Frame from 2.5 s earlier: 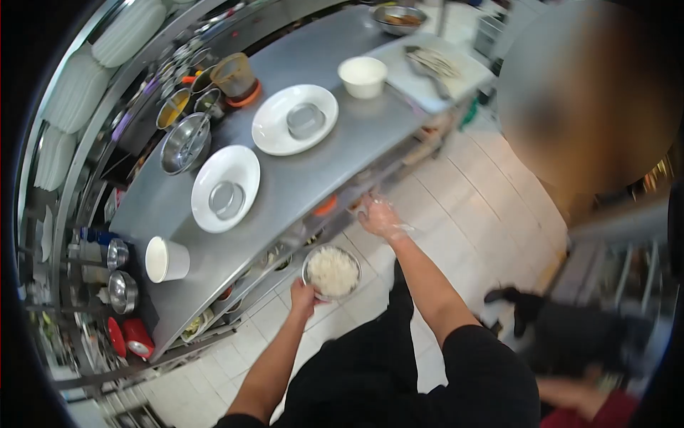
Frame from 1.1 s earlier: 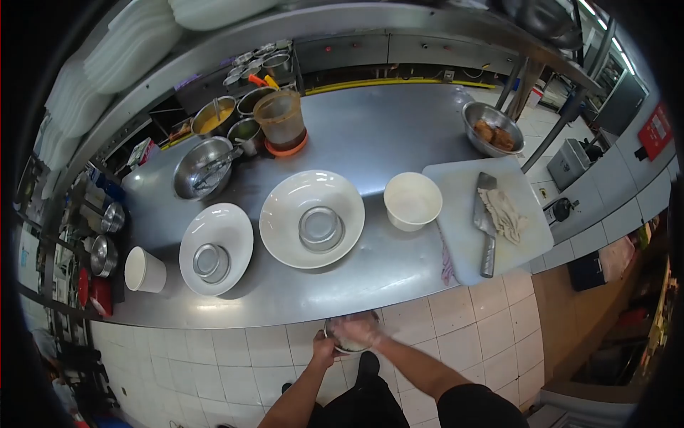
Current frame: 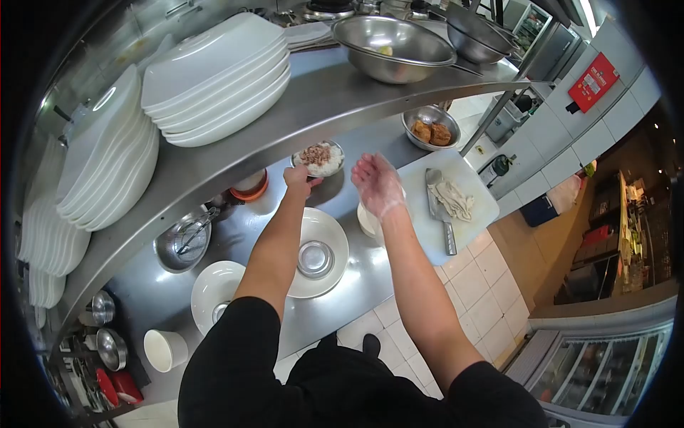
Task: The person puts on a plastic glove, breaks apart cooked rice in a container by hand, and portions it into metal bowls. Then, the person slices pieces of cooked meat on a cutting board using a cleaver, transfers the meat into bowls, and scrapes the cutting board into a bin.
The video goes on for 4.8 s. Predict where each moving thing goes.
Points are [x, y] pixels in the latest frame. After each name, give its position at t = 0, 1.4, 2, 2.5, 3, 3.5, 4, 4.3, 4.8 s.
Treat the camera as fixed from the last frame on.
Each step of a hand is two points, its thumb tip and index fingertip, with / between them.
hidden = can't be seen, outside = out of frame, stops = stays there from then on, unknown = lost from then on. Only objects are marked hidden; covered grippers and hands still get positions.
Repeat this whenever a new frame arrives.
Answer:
small steel bowl for vegetables: hidden hidden hidden [85, 318] [74, 297] outside [252, 398] outside outside
steel mixing bowl with vegetable scraps: hidden hidden hidden hidden [278, 330] [289, 342] [301, 354] outside outside
left hand: [308, 169]/[306, 164] [92, 311]/[90, 312] [85, 293]/[86, 300] [86, 295]/[86, 300] [76, 312]/[75, 307] [206, 426]/[205, 416] [243, 406]/[244, 398] outside outside/[323, 427]
right hand: [375, 153]/[365, 159] [371, 393]/[374, 392] [253, 385]/[256, 383] [227, 360]/[227, 356] [246, 318]/[249, 308] [274, 316]/[278, 309] [317, 370]/[320, 369] outside outside

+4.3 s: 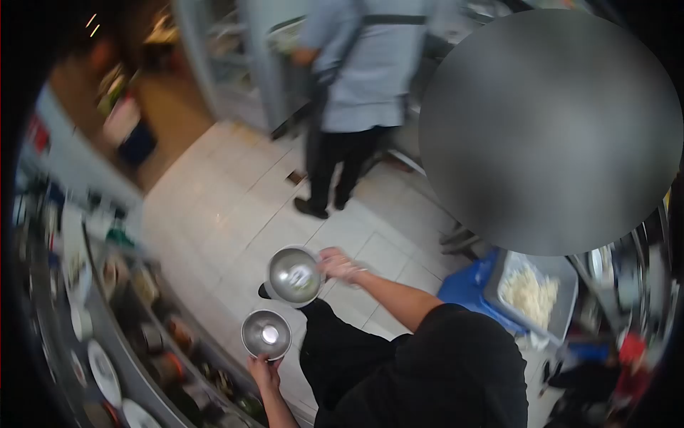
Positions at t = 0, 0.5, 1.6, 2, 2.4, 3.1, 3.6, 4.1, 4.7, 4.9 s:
small steel bowl for vegetables: [266, 335] [268, 326] [207, 398] [204, 394] [218, 405] [231, 419] [225, 414] [200, 376] [78, 343] [54, 332]
steel mixing bowl with vegetable scraps: [295, 275] [498, 133] hidden hidden hidden hidden hidden hidden hidden hidden
handful of chopped green onions: hidden hidden hidden [186, 397] [220, 407] [234, 421] hidden hidden hidden hidden
handful of shredded cabbage: hidden hidden hidden hidden hidden hidden [227, 413] [192, 384] [79, 343] [55, 333]
left hand: [266, 353]/[259, 348] [267, 336]/[267, 337] [216, 403]/[219, 404] [212, 398]/[215, 399] [228, 406]/[231, 408] [240, 419]/[244, 420] [236, 416]/[240, 421] [213, 386]/[214, 393] [81, 357]/[82, 363] [55, 339]/[56, 340]
right hand: [318, 269]/[323, 269] [476, 130]/[467, 128] [175, 386]/[171, 389] [191, 396]/[190, 400] [195, 421]/outside [185, 417]/[180, 420] [223, 409]/[225, 413] [189, 383]/[190, 383] [68, 301]/[67, 301] [71, 286]/[71, 285]

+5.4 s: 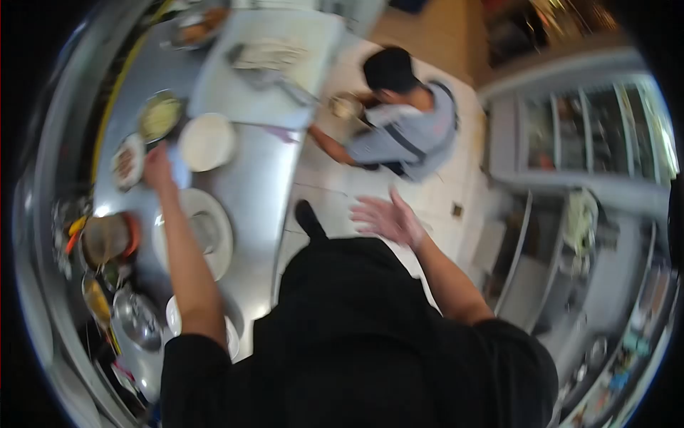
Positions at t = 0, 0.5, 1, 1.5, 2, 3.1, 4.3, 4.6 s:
crumpled off-white cloth: [271, 53] [271, 53] [271, 53] [240, 59] [184, 74] [178, 72] stops
steel cleaver: [269, 81] [269, 81] [269, 81] [269, 81] hidden [236, 57] [273, 50] [272, 50]
block of cooked pork belly: [193, 34] [193, 34] [193, 34] [193, 34] [193, 34] [178, 51] [249, 69] [249, 69]
block of cooked pork belly: [214, 17] [214, 17] [214, 17] [214, 17] [214, 17] [214, 17] [218, 17] [182, 12]
left hand: [162, 143]/[164, 149] [185, 148]/[170, 150] [225, 156]/[215, 154] [174, 160]/[170, 156] [168, 123]/[159, 127] [178, 53]/[171, 47] [222, 14]/outside [186, 6]/[168, 12]
right hand: [396, 187]/[358, 201] [474, 244]/[463, 244] [328, 118]/[320, 106] [242, 46]/[234, 42] [190, 45]/[187, 36] [255, 66]/[255, 56] [293, 65]/[296, 59] [293, 64]/[296, 59]

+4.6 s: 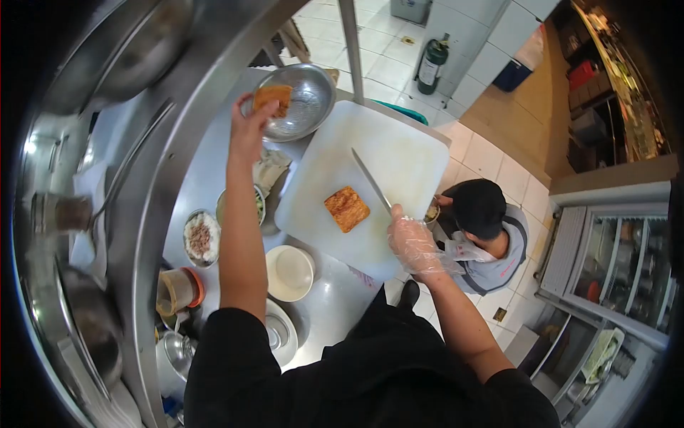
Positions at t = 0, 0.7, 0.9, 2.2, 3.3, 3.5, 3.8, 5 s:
steel cleaver: [373, 183] [373, 185] [372, 196] [348, 211] [353, 229] [339, 211] [363, 178] [357, 211]
block of cooked pork belly: [346, 209] [346, 209] [347, 209] [354, 217] [354, 216] [354, 212] [353, 212] [373, 210]
block of cooked pork belly: [271, 101] [307, 168] stops
left hand: [275, 104]/[252, 92] [317, 187]/[287, 152] [332, 213]/[317, 190] [353, 234]/[337, 216] [355, 236]/[340, 221] [354, 235]/[338, 221] [358, 214]/[339, 202] [376, 213]/[359, 211]
right hand: [393, 228]/[398, 219] [394, 229]/[398, 220] [397, 236]/[402, 230] [377, 245]/[385, 239] [393, 262]/[397, 256] [378, 243]/[381, 236] [404, 213]/[406, 203] [412, 199]/[410, 196]

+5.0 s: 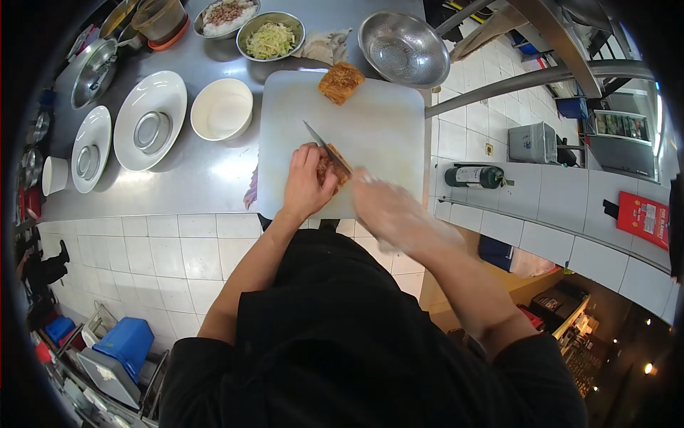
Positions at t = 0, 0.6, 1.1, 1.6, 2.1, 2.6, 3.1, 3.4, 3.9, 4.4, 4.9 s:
steel cleaver: [328, 150] [330, 149] [411, 167] [407, 162] [416, 159] [381, 147] [376, 148] [390, 147] [425, 130] [395, 164] [384, 167]
block of cooked pork belly: [332, 167] [333, 163] [360, 147] [326, 133] [313, 131] [313, 131] [313, 131] [313, 131] [313, 131] [333, 145] [314, 134]
slice of pork belly: hidden hidden hidden [355, 140] [355, 140] [377, 160] [377, 161] [376, 160] [391, 138] stops
left hand: [330, 172]/[325, 154] [333, 167]/[327, 147] [369, 174]/[364, 119] [328, 156]/[334, 108] [365, 162]/[388, 149] [364, 178]/[366, 156] [363, 179]/[363, 160] [366, 178]/[366, 155] [369, 139]/[365, 99] [330, 166]/[362, 144] [341, 169]/[340, 130]
right hand: [372, 201]/[372, 197] [359, 201]/[366, 191] [420, 197]/[423, 202] [415, 196]/[420, 197] [428, 207]/[432, 201] [395, 199]/[403, 193] [391, 195]/[400, 186] [405, 189]/[411, 184] [436, 170]/[442, 167] [411, 206]/[417, 202] [402, 210]/[407, 201]

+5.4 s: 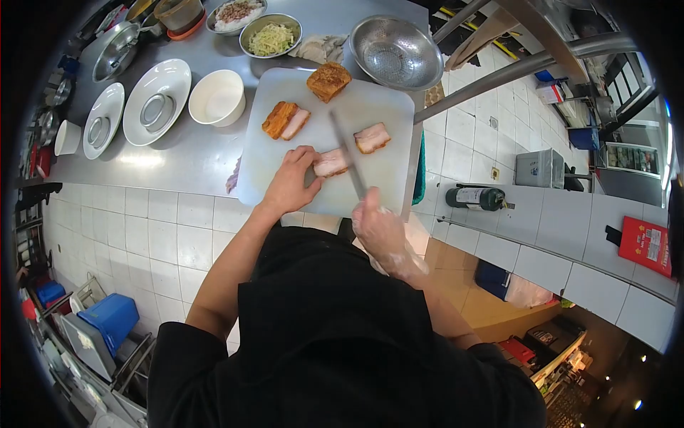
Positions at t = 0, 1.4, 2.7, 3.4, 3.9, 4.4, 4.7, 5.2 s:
steel cleaver: [347, 154] [378, 145] [336, 158] [318, 167] [352, 160] [403, 134] [369, 141] [324, 132]
block of cooked pork belly: [285, 121] [285, 121] [285, 121] [285, 121] [285, 121] [285, 121] [302, 136] [314, 165]
slice of pork belly: [331, 163] [356, 146] [374, 134] [374, 134] [374, 134] hidden hidden hidden
slice of pork belly: [296, 123] [296, 123] [323, 163] [326, 162] [329, 160] [373, 130] stops
left hand: [320, 181]/[319, 158] [354, 166]/[348, 140] [312, 182]/[310, 162] [309, 184]/[305, 167] [328, 180]/[322, 154] [373, 153]/[364, 127] [294, 151]/[296, 128] [302, 182]/[302, 163]
right hand: [360, 207]/[370, 200] [393, 192]/[402, 186] [356, 202]/[365, 193] [340, 210]/[346, 202] [375, 202]/[380, 198] [420, 176]/[427, 172] [380, 195]/[390, 185] [335, 177]/[346, 171]

